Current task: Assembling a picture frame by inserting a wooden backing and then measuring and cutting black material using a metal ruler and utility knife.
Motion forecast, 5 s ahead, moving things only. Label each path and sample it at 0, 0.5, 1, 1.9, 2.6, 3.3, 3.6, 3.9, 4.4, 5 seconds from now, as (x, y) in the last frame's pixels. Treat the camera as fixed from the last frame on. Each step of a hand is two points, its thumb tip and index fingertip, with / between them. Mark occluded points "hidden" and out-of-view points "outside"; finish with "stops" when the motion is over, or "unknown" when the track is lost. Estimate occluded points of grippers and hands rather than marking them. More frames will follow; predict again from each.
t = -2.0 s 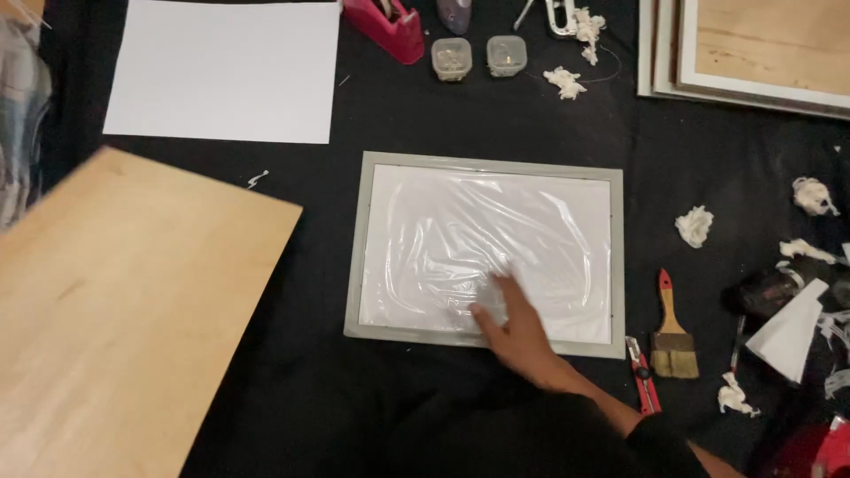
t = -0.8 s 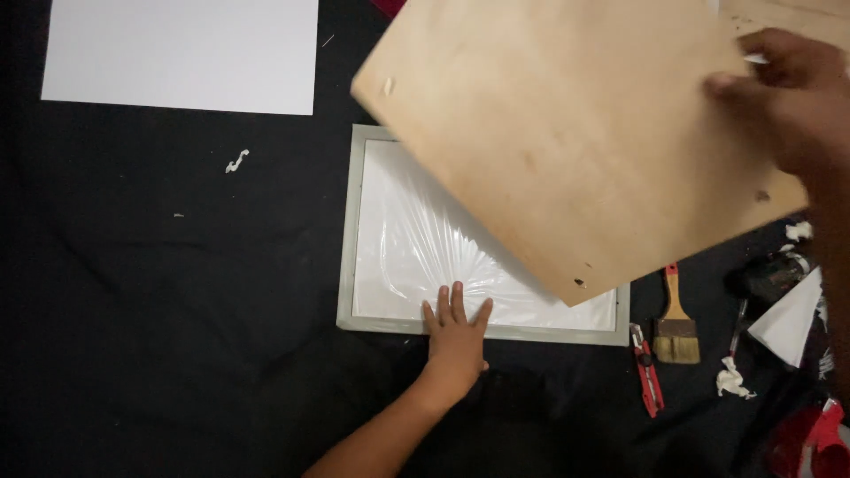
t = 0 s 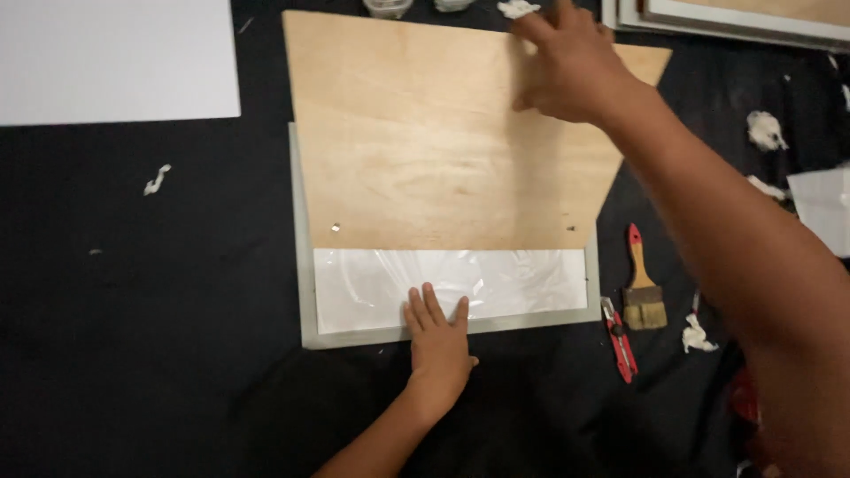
plywood backing board: (458, 146) (449, 180) (448, 199) (446, 213) (454, 220) (457, 228) (454, 228) (456, 230) (457, 232) (444, 234)
left hand: (475, 362)/(464, 298) (479, 358)/(464, 298) (483, 337)/(450, 290) (460, 336)/(452, 267) (457, 343)/(453, 277) (465, 356)/(451, 287) (468, 355)/(451, 287) (452, 312)/(427, 267) (412, 276)/(359, 237) (414, 290)/(356, 233)
right hand: (521, 106)/(515, 31) (488, 124)/(470, 65) (492, 142)/(476, 89) (484, 157)/(469, 104) (484, 174)/(473, 124) (482, 181)/(469, 137) (462, 197)/(469, 138) (462, 196)/(468, 136) (462, 203)/(474, 143) (475, 262)/(491, 205)

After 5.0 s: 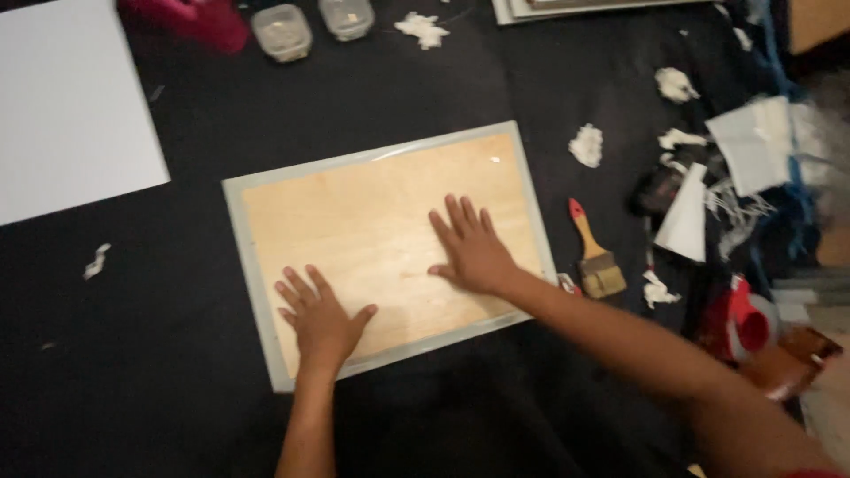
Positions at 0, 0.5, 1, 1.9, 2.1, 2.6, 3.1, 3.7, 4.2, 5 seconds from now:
plywood backing board: (392, 252) (390, 245) (395, 247) (405, 253) (404, 251) (407, 249) (404, 249) stops
left hand: (374, 312)/(307, 270) (376, 307)/(309, 268) (377, 307)/(311, 267) (322, 276)/(298, 270) (320, 278)/(296, 271) (319, 276)/(296, 269) (320, 277)/(295, 270) stops
right hand: (427, 272)/(431, 214) (462, 336)/(469, 280) (519, 284)/(536, 263) (434, 222)/(419, 176) (386, 211)/(367, 160) (360, 230)/(346, 170) (366, 227)/(347, 169) (366, 237)/(351, 180) (365, 237)/(351, 180) (297, 240)/(281, 191)

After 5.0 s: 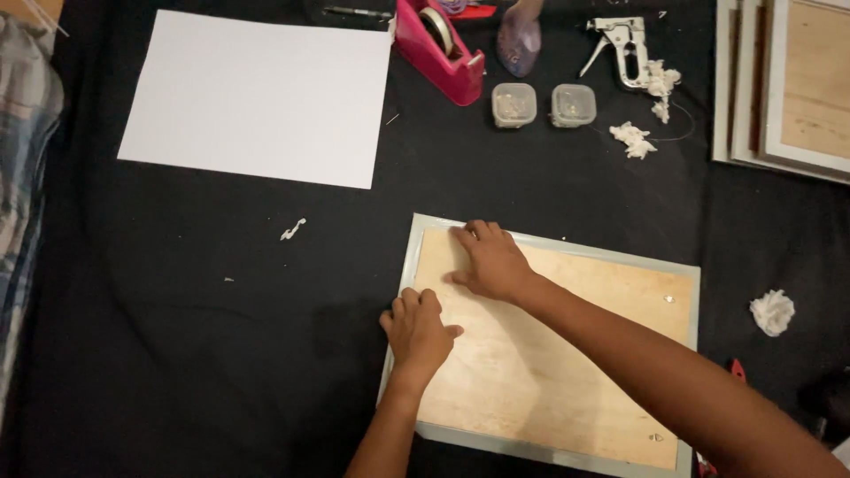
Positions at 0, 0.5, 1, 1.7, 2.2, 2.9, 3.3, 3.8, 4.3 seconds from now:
left hand: (457, 330)/(437, 315) (457, 332)/(438, 317) (459, 334)/(438, 317) (433, 289)/(401, 275) (416, 279)/(401, 280) (412, 278)/(404, 284) (433, 282)/(402, 262) (500, 317)/(484, 238) (497, 314)/(481, 241)
right hand: (452, 281)/(455, 233) (445, 283)/(448, 235) (508, 280)/(516, 245) (460, 288)/(467, 237) (438, 283)/(445, 236) (438, 284)/(446, 238) (512, 274)/(516, 248) (518, 241)/(512, 238) (497, 245)/(505, 235)

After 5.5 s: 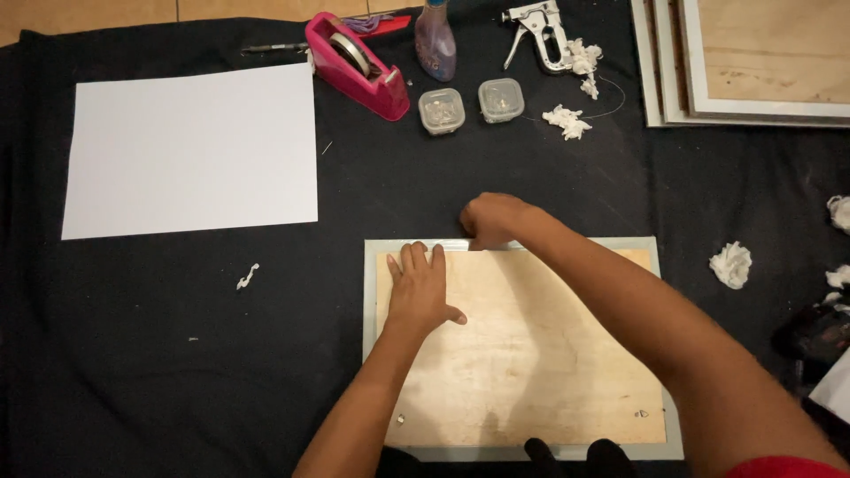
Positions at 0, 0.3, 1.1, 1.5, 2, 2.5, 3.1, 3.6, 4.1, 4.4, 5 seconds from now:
left hand: (461, 322)/(437, 248) (462, 322)/(436, 252) (463, 320)/(438, 252) (464, 322)/(439, 251) (467, 322)/(425, 256) (413, 315)/(362, 283) (409, 312)/(364, 283) (409, 311)/(364, 284) (455, 313)/(425, 253) (474, 322)/(459, 250) (471, 321)/(458, 254)
right hand: (471, 250)/(473, 239) (490, 252)/(493, 241) (495, 247)/(496, 241) (479, 286)/(478, 254) (472, 302)/(474, 252) (467, 304)/(462, 252) (408, 272)/(402, 253) (407, 276)/(403, 254) (496, 244)/(489, 241) stops

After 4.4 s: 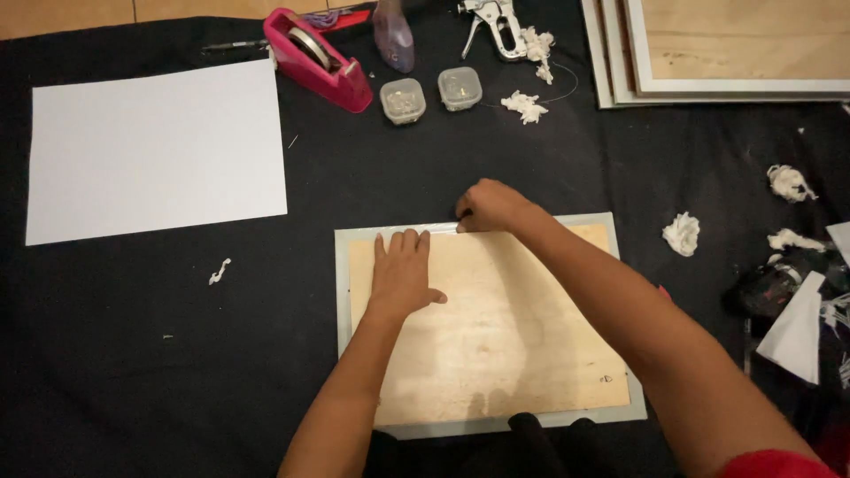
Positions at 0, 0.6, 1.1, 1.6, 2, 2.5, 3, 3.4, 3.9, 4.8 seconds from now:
left hand: (443, 302)/(425, 233) (440, 301)/(425, 238) (441, 301)/(426, 238) (421, 302)/(377, 238) (422, 306)/(380, 241) (426, 305)/(380, 237) (426, 306)/(381, 235) (428, 306)/(381, 233) (425, 306)/(380, 239) (418, 309)/(380, 271)
right hand: (458, 226)/(456, 220) (460, 232)/(456, 221) (460, 231)/(455, 224) (435, 230)/(434, 223) (403, 240)/(408, 227) (384, 239)/(396, 230) (379, 241)/(397, 231) (377, 239)/(396, 233) (394, 260)/(394, 245) (430, 303)/(437, 256)

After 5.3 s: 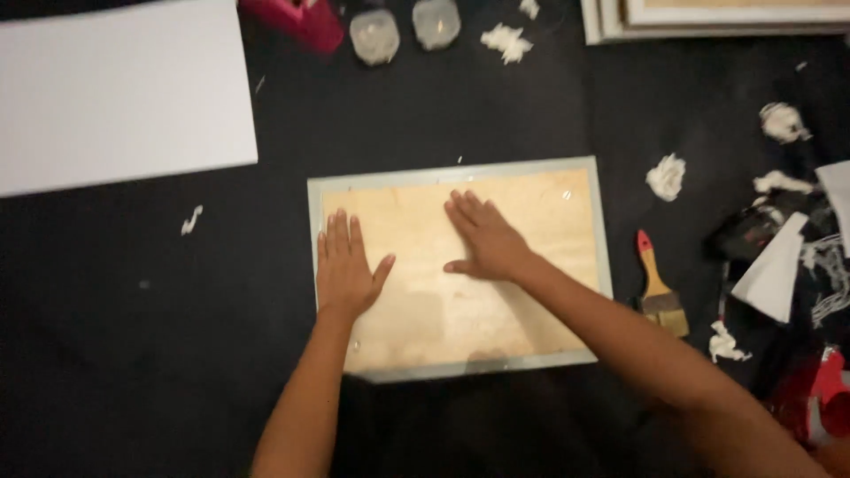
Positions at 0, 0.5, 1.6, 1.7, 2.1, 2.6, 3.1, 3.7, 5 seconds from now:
plywood backing board: (461, 266) (461, 266) (461, 266) (461, 266) (452, 271) (452, 278) (451, 277) (449, 281) (447, 283)
left hand: (394, 258)/(355, 220) (397, 260)/(356, 219) (397, 257)/(359, 219) (397, 257)/(358, 219) (405, 248)/(363, 211) (505, 266)/(496, 180) (501, 265)/(510, 188) stops
right hand: (443, 274)/(446, 208) (472, 329)/(478, 267) (530, 214)/(558, 172) (542, 199)/(565, 165) (537, 212)/(560, 183) (537, 219)/(564, 185) (541, 203)/(560, 189) (519, 189)/(527, 178) (551, 187)/(554, 181)

